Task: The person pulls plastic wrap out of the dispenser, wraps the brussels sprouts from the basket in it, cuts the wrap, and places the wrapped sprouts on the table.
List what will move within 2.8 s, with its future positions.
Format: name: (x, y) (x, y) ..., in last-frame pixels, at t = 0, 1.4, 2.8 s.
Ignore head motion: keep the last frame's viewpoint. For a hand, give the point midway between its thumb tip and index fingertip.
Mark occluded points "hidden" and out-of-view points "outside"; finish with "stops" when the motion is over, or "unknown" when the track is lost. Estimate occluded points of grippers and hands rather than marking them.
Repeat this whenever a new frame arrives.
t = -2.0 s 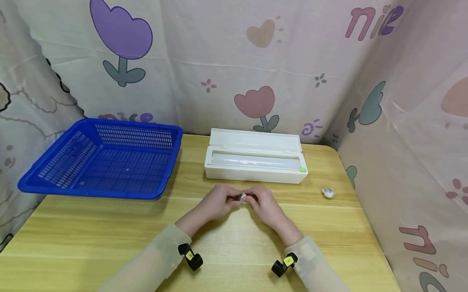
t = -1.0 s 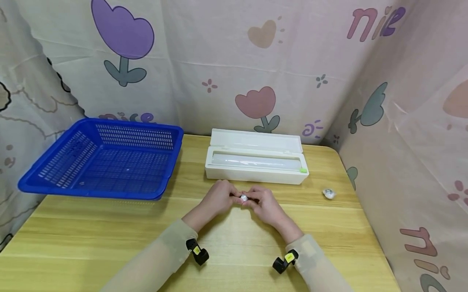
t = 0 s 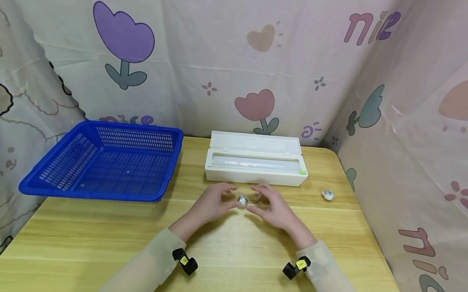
plastic-wrapped brussels sprout: (242, 202) (241, 201) (319, 202)
left hand: (235, 197) (227, 191) (257, 202)
right hand: (244, 199) (234, 201) (317, 202)

